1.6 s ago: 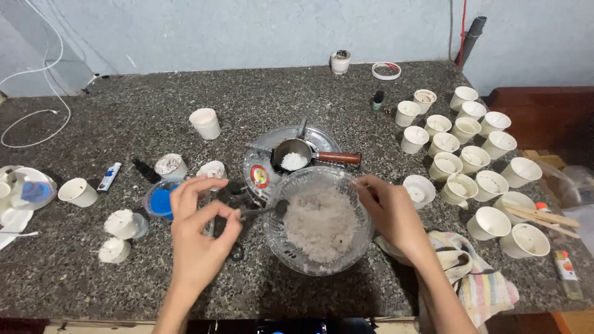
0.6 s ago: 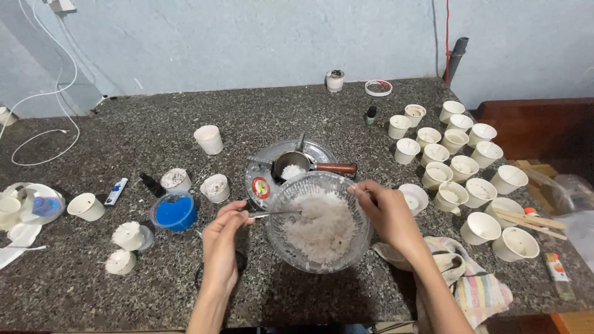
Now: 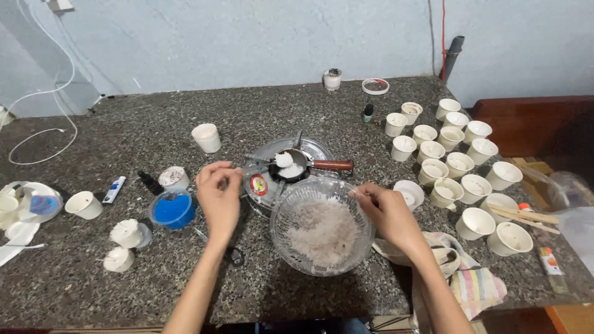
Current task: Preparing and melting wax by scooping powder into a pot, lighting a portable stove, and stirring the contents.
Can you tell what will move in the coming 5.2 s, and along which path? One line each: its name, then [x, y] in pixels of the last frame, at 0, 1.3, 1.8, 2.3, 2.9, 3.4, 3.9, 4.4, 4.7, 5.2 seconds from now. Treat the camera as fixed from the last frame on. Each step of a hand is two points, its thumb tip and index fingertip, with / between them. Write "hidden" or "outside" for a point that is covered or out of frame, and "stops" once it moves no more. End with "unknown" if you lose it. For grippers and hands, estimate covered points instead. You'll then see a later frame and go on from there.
metal spoon: [266, 163] [283, 217] [287, 192] [272, 162] [277, 179] [294, 216] [284, 203] [267, 157] [271, 165] [273, 169]
left hand: [238, 173]/[240, 182] [255, 214]/[262, 218] [245, 191]/[254, 198] [244, 161]/[249, 170] [234, 182]/[237, 193] [268, 211]/[270, 218] [253, 200]/[260, 207] [229, 158]/[237, 165] [253, 164]/[252, 172] [261, 170]/[258, 174]

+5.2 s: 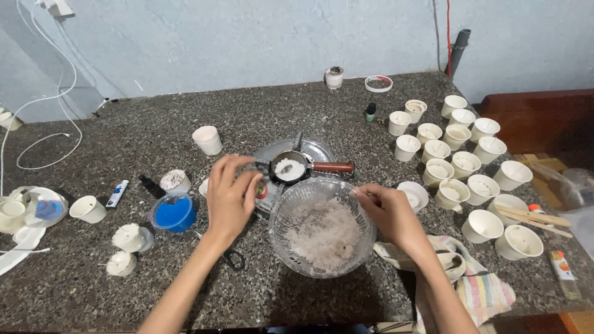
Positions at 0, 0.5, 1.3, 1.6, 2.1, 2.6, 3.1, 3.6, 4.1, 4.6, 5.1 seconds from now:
clear glass bowl of wax powder: [323, 227] [316, 217] [314, 214] [316, 221] [318, 228] [321, 226] [312, 227] [314, 224] [324, 226] [330, 225] [330, 229]
metal spoon: [271, 173] [274, 187] [278, 215] [271, 199] [267, 161] [263, 171] [288, 225] [281, 209] [263, 164] [268, 170] [270, 169]
left hand: [259, 174]/[256, 178] [242, 188]/[241, 196] [246, 211]/[254, 215] [241, 196]/[248, 199] [241, 162]/[241, 169] [229, 174]/[233, 184] [261, 223]/[264, 226] [248, 209]/[256, 214] [227, 168]/[237, 170] [253, 174]/[253, 176] [258, 174]/[256, 178]
right hand: [358, 198]/[353, 200] [354, 190]/[351, 190] [354, 187]/[345, 189] [353, 195]/[344, 196] [357, 199]/[350, 200] [358, 198]/[350, 199] [349, 198]/[339, 200] [353, 197]/[348, 197] [361, 200]/[354, 200] [369, 201]/[361, 201] [368, 204]/[360, 204]

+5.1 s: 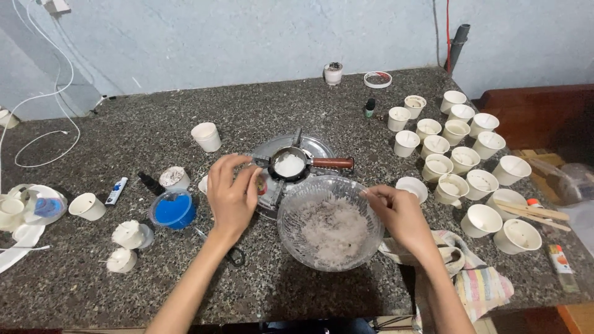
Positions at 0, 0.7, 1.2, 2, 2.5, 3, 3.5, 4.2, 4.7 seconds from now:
clear glass bowl of wax powder: [330, 224] [331, 222] [330, 223] [325, 206] [319, 205] [327, 219] [334, 224] [329, 225] [319, 258]
metal spoon: [270, 164] [266, 162] [276, 167] [282, 204] [286, 207] [277, 174] [274, 168] stops
left hand: [257, 169]/[256, 173] [248, 163]/[248, 168] [262, 168]/[262, 172] [253, 201]/[252, 202] [256, 206]/[262, 209] [238, 175]/[247, 178] [262, 175]/[260, 174] [261, 174]/[258, 178] [258, 178]/[256, 172]
right hand: [368, 198]/[360, 199] [370, 197]/[362, 197] [370, 197]/[361, 198] [371, 182]/[362, 179] [362, 187]/[352, 190] [366, 199]/[358, 195] [373, 201]/[363, 199] [369, 202]/[360, 203] [351, 227]/[342, 223]

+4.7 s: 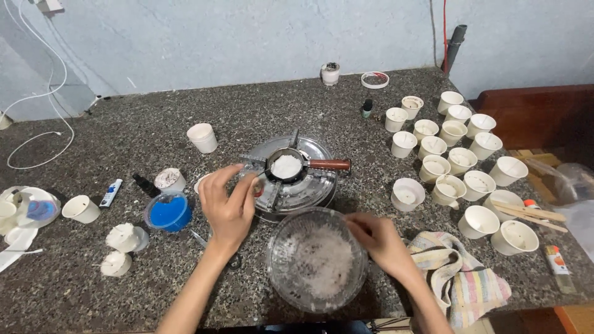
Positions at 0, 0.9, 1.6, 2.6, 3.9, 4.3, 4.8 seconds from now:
metal spoon: [267, 172] [256, 173] [284, 214] [308, 285] [306, 264] [310, 271] [283, 210]
small metal pot with wooden handle: [287, 164] [289, 161] [311, 206] [319, 223] [332, 204] [321, 203] [328, 214]
left hand: [255, 179]/[253, 173] [232, 182]/[237, 184] [255, 229]/[256, 225] [289, 296]/[285, 290] [287, 252]/[284, 260] [282, 253]/[282, 266] [240, 206]/[245, 211]
right hand: [349, 229]/[340, 224] [325, 161]/[330, 160] [375, 215]/[358, 206] [381, 247]/[377, 238] [377, 246]/[379, 237] [356, 244]/[364, 238] [376, 247]/[381, 236]

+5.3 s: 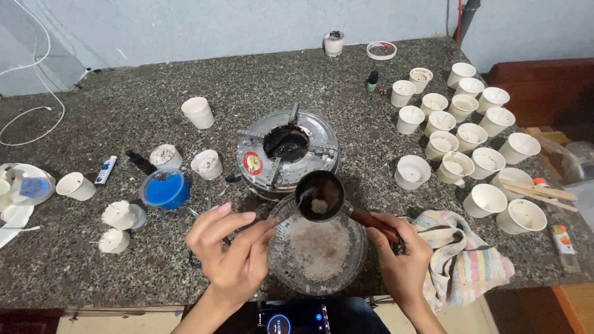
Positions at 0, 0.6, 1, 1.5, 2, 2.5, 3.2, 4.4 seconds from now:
metal spoon: [293, 213] [300, 225] [285, 199] [289, 211] [304, 218] [301, 209] [273, 244] [274, 252]
small metal pot with wooden handle: [321, 196] [321, 193] [316, 188] [317, 185] [316, 187] [317, 180] [286, 134] [285, 138]
left hand: [268, 231]/[271, 223] [277, 230]/[280, 228] [267, 204]/[263, 202] [256, 233]/[265, 217] [298, 228]/[283, 230] [293, 222]/[280, 224] [232, 238]/[236, 236] [212, 271]/[222, 266]
right hand: [373, 228]/[376, 217] [373, 224]/[376, 214] [368, 217]/[370, 205] [370, 216]/[373, 204] [369, 218]/[373, 208] [369, 208]/[368, 198] [326, 139]/[324, 138] [318, 148]/[324, 130]

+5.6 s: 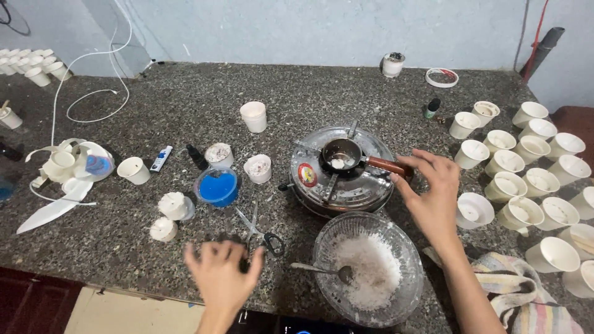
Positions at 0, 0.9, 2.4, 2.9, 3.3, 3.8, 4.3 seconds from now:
black-handled scissors: [253, 231] [234, 253] [180, 232] [180, 226] [184, 221] [195, 225] [196, 223]
plastic cup of blue wax: [217, 186] [217, 186] [224, 208] [225, 213] [224, 214] [218, 208] [218, 202]
left hand: [263, 248]/[245, 252] [235, 277]/[216, 270] [161, 258]/[135, 265] [173, 241]/[141, 256] [171, 241]/[148, 247] [189, 247]/[162, 257] [190, 249]/[170, 258]
right hand: [392, 178]/[401, 157] [257, 184]/[254, 172] [228, 232]/[217, 182] [235, 230]/[209, 189] [234, 232]/[210, 191] [230, 232]/[208, 181] [225, 231]/[214, 166]

